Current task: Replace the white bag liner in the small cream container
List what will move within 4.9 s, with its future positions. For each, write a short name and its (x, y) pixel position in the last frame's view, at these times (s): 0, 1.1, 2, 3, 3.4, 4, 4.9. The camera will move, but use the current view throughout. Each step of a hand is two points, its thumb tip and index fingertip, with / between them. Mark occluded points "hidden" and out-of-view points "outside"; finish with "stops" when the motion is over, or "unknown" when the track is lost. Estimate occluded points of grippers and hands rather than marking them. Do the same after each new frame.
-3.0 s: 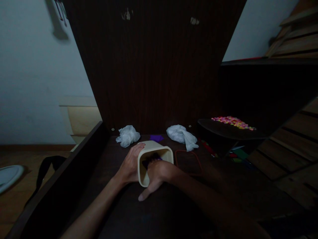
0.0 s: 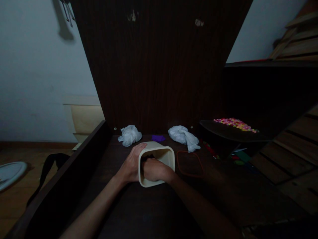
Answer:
small cream container: (156, 163) (154, 160) (155, 156) (154, 161) (154, 162) (153, 160) (152, 159)
purple cleaning cloth: (148, 157) (156, 166) (143, 163) (150, 157) (146, 158) (157, 173) (147, 164)
left hand: (149, 172)/(147, 148) (149, 169)/(144, 142) (148, 162)/(142, 144) (151, 172)/(146, 146) (149, 170)/(143, 146) stops
right hand: (144, 172)/(145, 174) (159, 177)/(153, 169) (140, 176)/(140, 168) (148, 170)/(150, 173) (141, 172)/(142, 174) (138, 203)/(153, 177) (134, 220)/(134, 170)

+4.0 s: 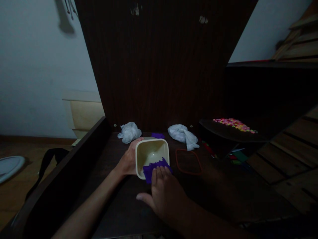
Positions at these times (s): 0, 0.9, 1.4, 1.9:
purple cleaning cloth: (156, 169) (146, 160) (151, 165) (145, 156)
right hand: (137, 198)/(152, 173) (132, 214)/(134, 166) (150, 177)/(152, 179) (149, 170)/(146, 172)

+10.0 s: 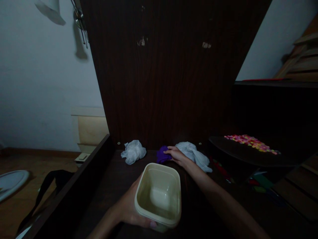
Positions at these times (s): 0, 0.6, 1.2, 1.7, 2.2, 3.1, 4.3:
small cream container: (158, 197) (159, 195) (160, 194) (161, 185) (161, 179) (162, 184) (162, 184)
white plastic bag: (134, 151) (134, 151) (133, 153) (147, 142) (177, 134) (158, 135) (156, 134)
left hand: (154, 232)/(153, 171) (156, 233)/(153, 171) outside/(160, 172) (162, 211)/(151, 164) (160, 198)/(138, 156) (140, 130)/(141, 127) (136, 126)/(136, 124)
right hand: (161, 148)/(161, 149) (160, 152)/(158, 149) (137, 151)/(136, 148) (155, 139)/(156, 144) (184, 120)/(181, 126) (171, 125)/(169, 121) (167, 120)/(168, 120)

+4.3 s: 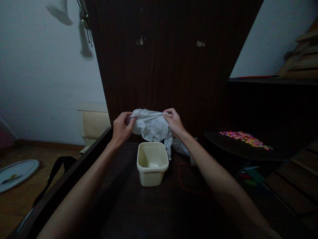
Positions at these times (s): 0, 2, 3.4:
white plastic bag: (152, 125) (160, 120) (165, 131)
left hand: (134, 118)/(134, 116) (153, 125)/(147, 128) (158, 138)/(154, 147)
right hand: (162, 114)/(163, 113) (169, 103)/(169, 115) (171, 136)/(168, 138)

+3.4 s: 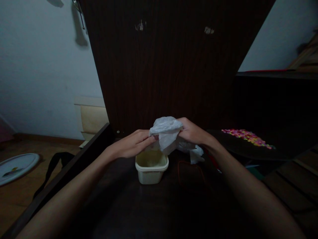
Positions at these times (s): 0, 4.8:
white plastic bag: (166, 133) (154, 165)
left hand: (158, 137)/(153, 147) (153, 172)/(153, 169)

